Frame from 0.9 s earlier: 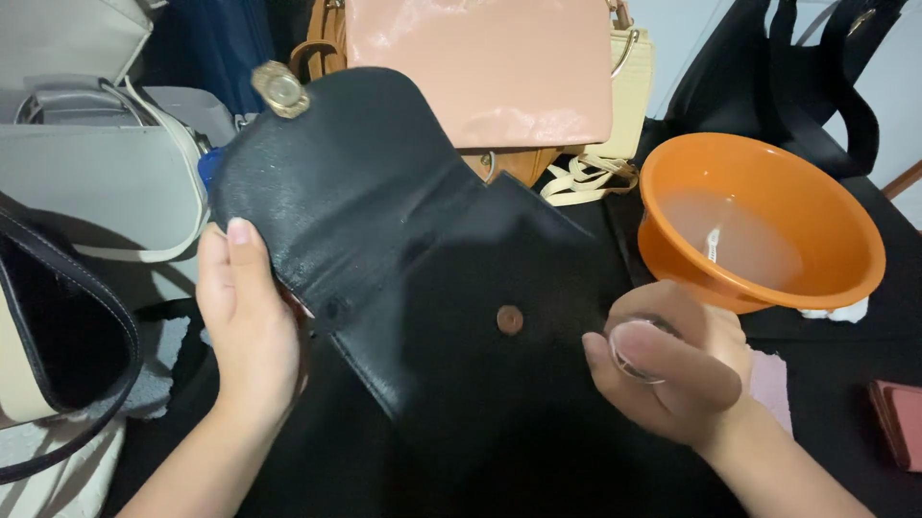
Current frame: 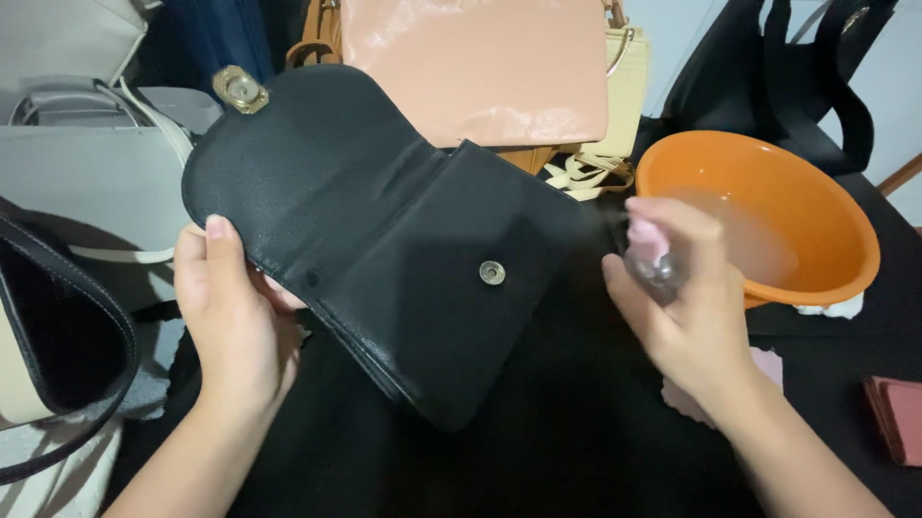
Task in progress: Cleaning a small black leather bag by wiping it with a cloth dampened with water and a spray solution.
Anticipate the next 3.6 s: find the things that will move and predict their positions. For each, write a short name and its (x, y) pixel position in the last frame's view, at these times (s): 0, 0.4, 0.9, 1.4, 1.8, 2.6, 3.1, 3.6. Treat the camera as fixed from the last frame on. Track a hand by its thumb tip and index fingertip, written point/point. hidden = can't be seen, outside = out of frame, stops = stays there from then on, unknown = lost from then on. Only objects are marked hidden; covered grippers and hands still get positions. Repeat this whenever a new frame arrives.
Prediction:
small black leather bag: (386, 245) (412, 274) (436, 332) (429, 314) (485, 321) (495, 381) stops
clear spray bottle with pink nozzle: (655, 266) (719, 248) (796, 233) outside outside outside stops
left hand: (211, 223)/(238, 253) (252, 219)/(268, 228) (317, 230)/(329, 253) (319, 245)/(322, 269) (384, 333)/(367, 287) (449, 387)/(447, 311) (473, 387)/(478, 323) (460, 423)/(467, 348)
right hand: (613, 268)/(640, 208) (690, 213)/(756, 151) (769, 189)/(901, 137) outside outside (619, 351)/(660, 234) (508, 374)/(501, 298) (517, 366)/(491, 295)

